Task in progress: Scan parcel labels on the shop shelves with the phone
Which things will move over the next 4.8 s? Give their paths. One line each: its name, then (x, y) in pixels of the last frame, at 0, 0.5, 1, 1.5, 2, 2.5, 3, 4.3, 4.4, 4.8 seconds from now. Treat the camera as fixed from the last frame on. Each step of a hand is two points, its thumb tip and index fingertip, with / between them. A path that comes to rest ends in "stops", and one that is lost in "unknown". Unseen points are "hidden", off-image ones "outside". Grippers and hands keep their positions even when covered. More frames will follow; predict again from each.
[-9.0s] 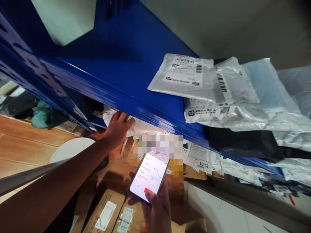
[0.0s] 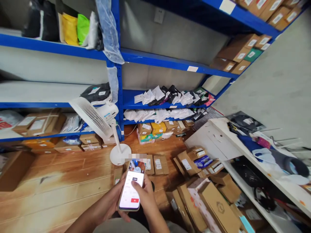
smartphone: (133, 186) (108, 201) (106, 205) (106, 209) (125, 206) (161, 180) hidden (173, 180) (173, 180) (168, 165)
taped cardboard box with white label: (161, 164) (161, 164) (161, 164) (161, 164) (161, 164) (161, 164) (161, 164) (165, 170) (165, 170) (161, 163)
left hand: (127, 178)/(133, 172) (100, 198)/(111, 178) (100, 212)/(108, 179) outside/(109, 181) (108, 230)/(122, 184) (153, 191)/(151, 178) unknown
right hand: (133, 181)/(135, 173) (107, 195)/(113, 182) (112, 210)/(109, 194) (113, 217)/(110, 199) (131, 196)/(127, 197) (167, 186)/(159, 177) unknown

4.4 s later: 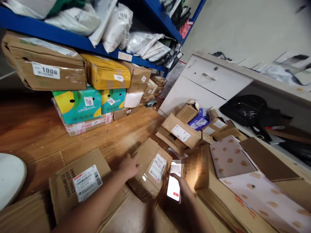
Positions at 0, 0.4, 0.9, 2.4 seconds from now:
smartphone: (175, 181) (153, 152) (157, 172) (145, 169)
taped cardboard box with white label: (150, 168) (135, 157) (130, 154) (130, 154)
left hand: (140, 164)/(136, 152) (135, 188)/(132, 177) unknown
right hand: (169, 170)/(168, 173) (150, 145)/(149, 147) (164, 160)/(155, 166) (155, 161)/(147, 158)

